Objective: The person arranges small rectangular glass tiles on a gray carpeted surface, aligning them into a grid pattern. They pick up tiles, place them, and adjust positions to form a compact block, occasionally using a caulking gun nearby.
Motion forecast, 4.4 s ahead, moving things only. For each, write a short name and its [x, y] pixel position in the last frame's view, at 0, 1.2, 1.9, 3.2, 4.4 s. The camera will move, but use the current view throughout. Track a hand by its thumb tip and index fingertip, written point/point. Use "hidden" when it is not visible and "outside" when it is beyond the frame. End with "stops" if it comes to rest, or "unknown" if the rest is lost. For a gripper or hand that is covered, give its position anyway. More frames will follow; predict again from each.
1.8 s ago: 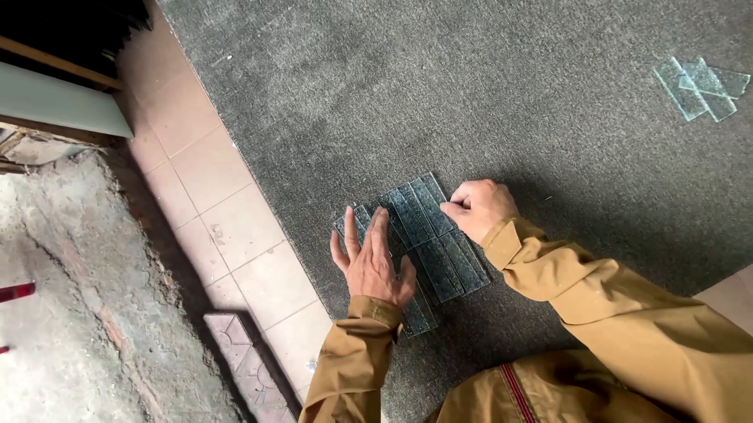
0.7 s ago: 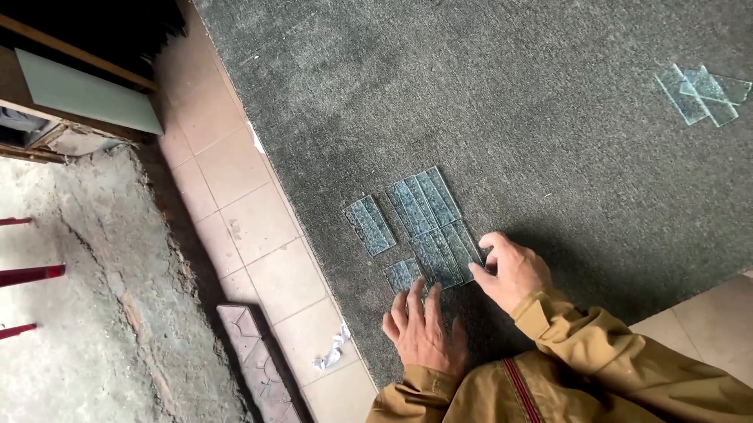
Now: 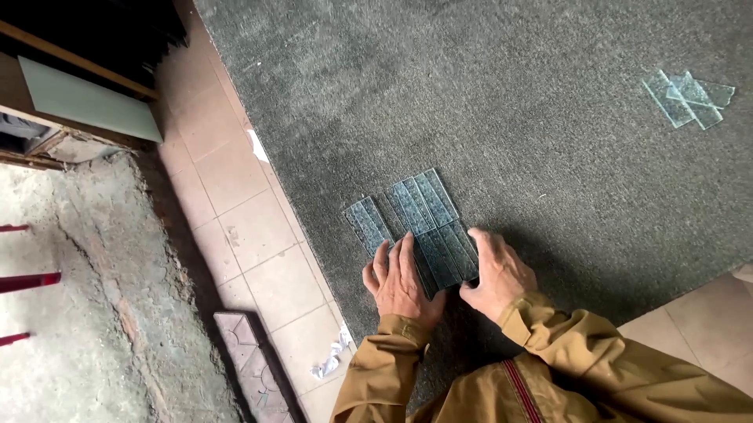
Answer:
small rectangular glass tile: [462, 249] [507, 240] stops
small rectangular glass tile: [437, 197] [442, 202] [463, 173] stops
right hand: [468, 286]/[472, 233] [456, 229]/[412, 172] [471, 271]/[466, 248] [440, 215]/[440, 212] [411, 213]/[422, 195]

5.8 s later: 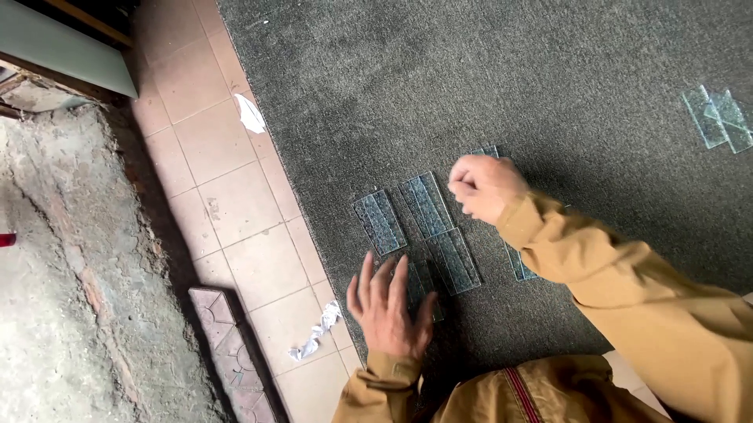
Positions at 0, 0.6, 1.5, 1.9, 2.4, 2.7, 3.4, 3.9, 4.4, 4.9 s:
left hand: [438, 294]/[404, 258] [371, 309]/[330, 296] [466, 355]/[436, 326] [510, 347]/[481, 315] [436, 323]/[423, 307] [418, 289]/[416, 263] [421, 271]/[425, 232] stops
right hand: [456, 188]/[452, 191] [594, 258]/[599, 262] [590, 254]/[597, 258] [590, 264]/[594, 266] [576, 241]/[576, 246] [471, 205]/[466, 196] [421, 214]/[443, 199] stops

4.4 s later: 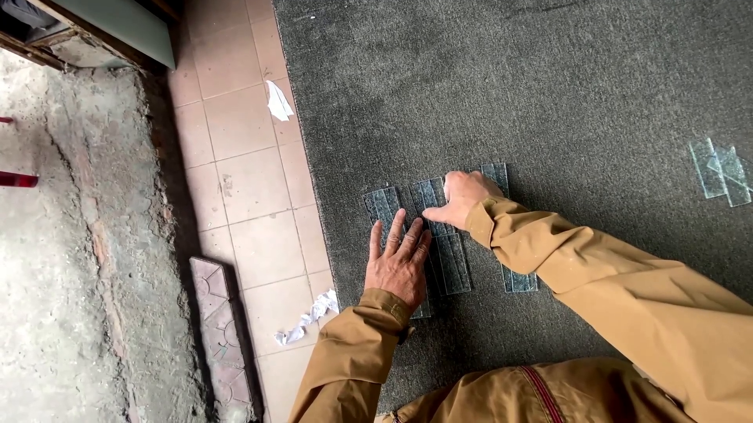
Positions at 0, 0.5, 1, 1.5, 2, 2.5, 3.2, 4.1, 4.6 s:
left hand: [415, 270]/[429, 233] [416, 270]/[429, 234] [417, 272]/[426, 234] [428, 283]/[425, 254] [379, 308]/[370, 286] [428, 277]/[422, 245] [421, 278]/[423, 240] [441, 279]/[436, 246] [439, 271]/[436, 231]
right hand: [427, 214]/[450, 203] [428, 216]/[449, 205] [428, 217]/[449, 205] [427, 217]/[449, 204] [429, 214]/[452, 203] [429, 215]/[448, 203] [428, 215]/[447, 201] [428, 216]/[449, 203] [429, 215]/[438, 176]

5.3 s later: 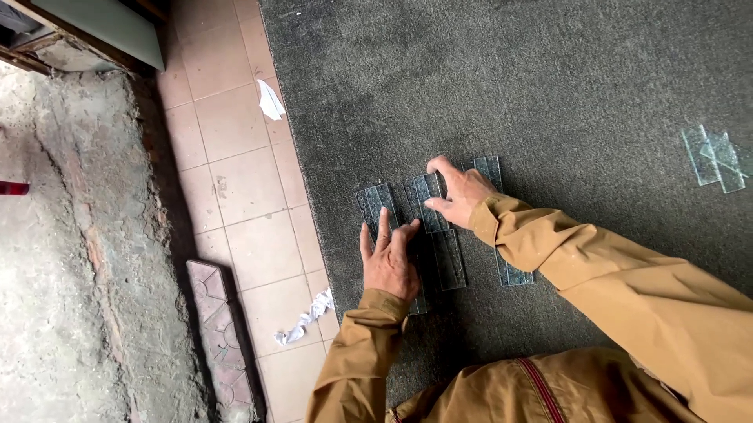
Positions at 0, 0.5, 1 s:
left hand: [404, 269]/[416, 227] [414, 283]/[412, 230] [421, 283]/[407, 230]

